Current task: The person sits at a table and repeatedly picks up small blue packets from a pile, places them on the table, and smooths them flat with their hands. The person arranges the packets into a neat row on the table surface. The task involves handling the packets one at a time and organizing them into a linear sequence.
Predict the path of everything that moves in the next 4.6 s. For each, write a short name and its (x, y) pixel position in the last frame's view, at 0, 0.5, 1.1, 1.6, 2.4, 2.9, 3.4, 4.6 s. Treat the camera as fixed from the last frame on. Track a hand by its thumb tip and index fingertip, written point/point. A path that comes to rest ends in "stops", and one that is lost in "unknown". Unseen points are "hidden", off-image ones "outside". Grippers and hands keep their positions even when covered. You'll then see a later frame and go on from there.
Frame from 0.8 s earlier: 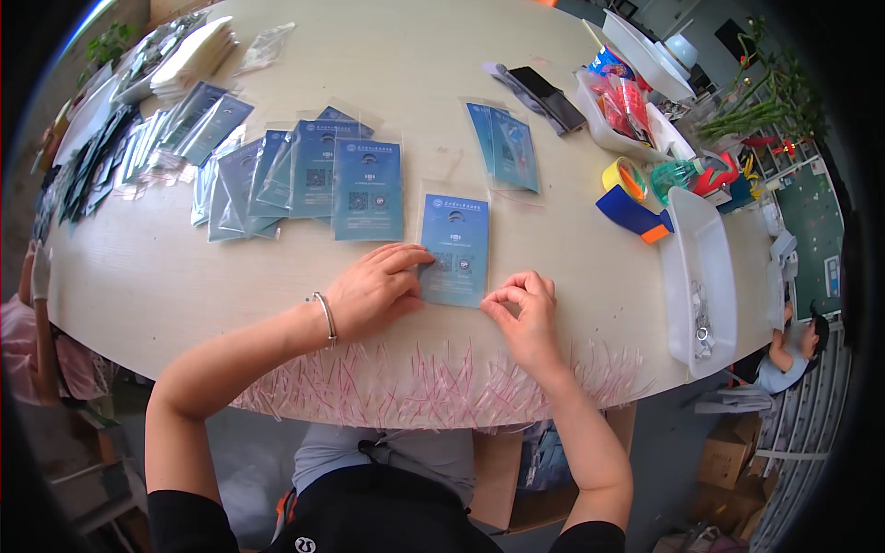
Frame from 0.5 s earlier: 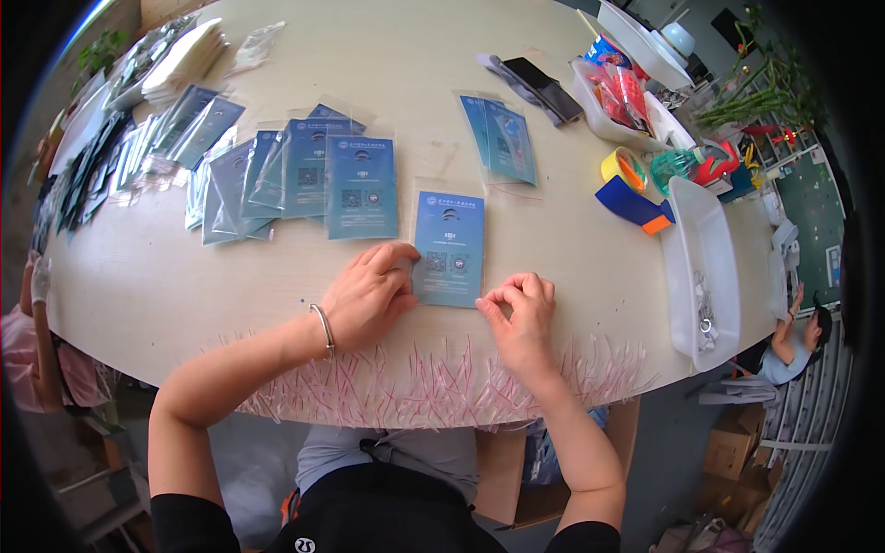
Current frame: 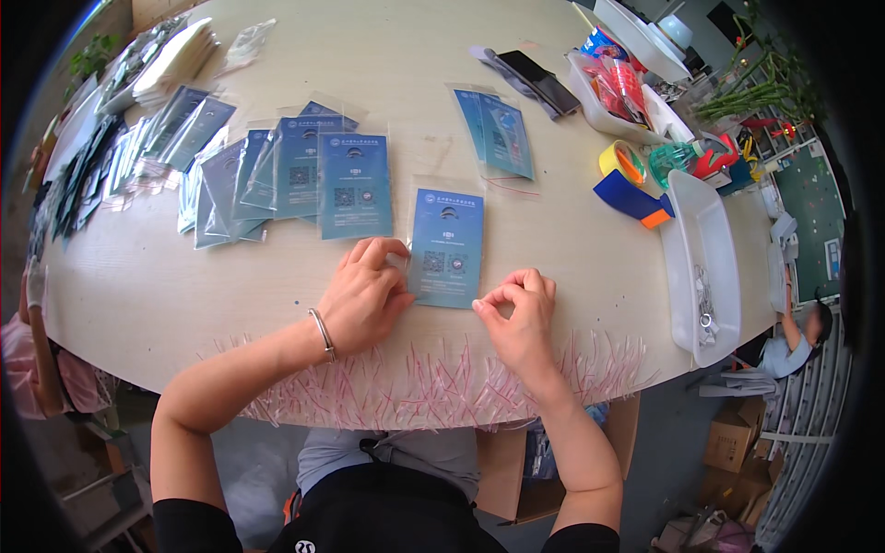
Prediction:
blue card packet in clear sleeve: (447, 249) (443, 242) (358, 171) (381, 186) stops
blue card packet in clear sleeve: (506, 137) (506, 137) (526, 194) (439, 220) (441, 217) (436, 220) (439, 227) (461, 247)
left hand: (403, 301)/(395, 294) (425, 325)/(456, 291) (407, 269)/(410, 215) (445, 290)/(474, 250) (432, 285)/(467, 243) (436, 287)/(461, 233) (436, 294)/(454, 257) (413, 302)/(413, 291)
right hand: (477, 305)/(487, 310) (480, 306)/(501, 293) (460, 292)/(510, 246) (491, 293)/(495, 284) (614, 390)/(616, 393) (585, 325)/(595, 313) (483, 291)/(483, 281) (487, 306)/(495, 303)

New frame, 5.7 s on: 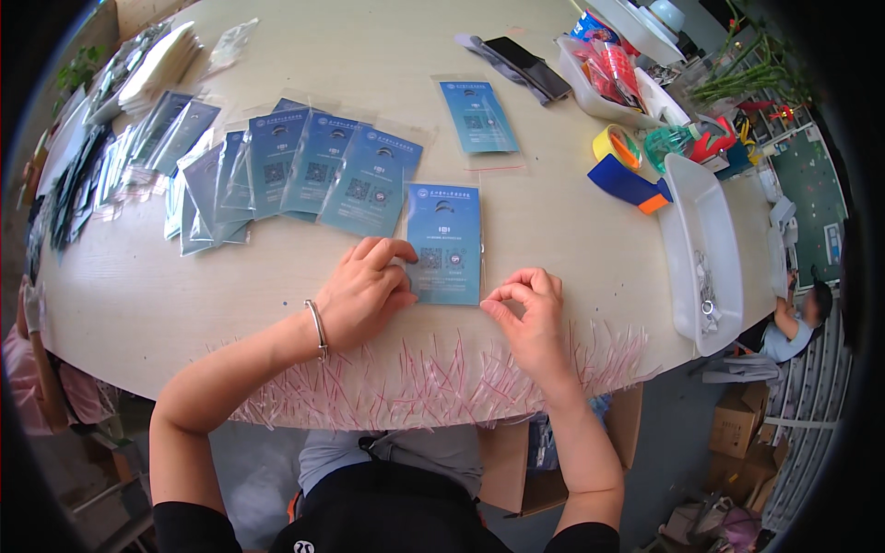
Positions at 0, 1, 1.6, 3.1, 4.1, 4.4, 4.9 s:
blue card packet in clear sleeve: (444, 245) (439, 240) (350, 175) (344, 179) stops
blue card packet in clear sleeve: (477, 116) (477, 116) (483, 142) hidden (441, 222) (455, 226) (454, 229)
left hand: (403, 301)/(398, 290) (421, 318)/(443, 293) (406, 282)/(409, 216) unknown
right hand: (482, 309)/(492, 300) (479, 302)/(501, 296) (457, 236)/(485, 190) (403, 424)/(407, 419) (487, 283)/(487, 272) (484, 289)/(490, 280) (487, 288)/(494, 283)

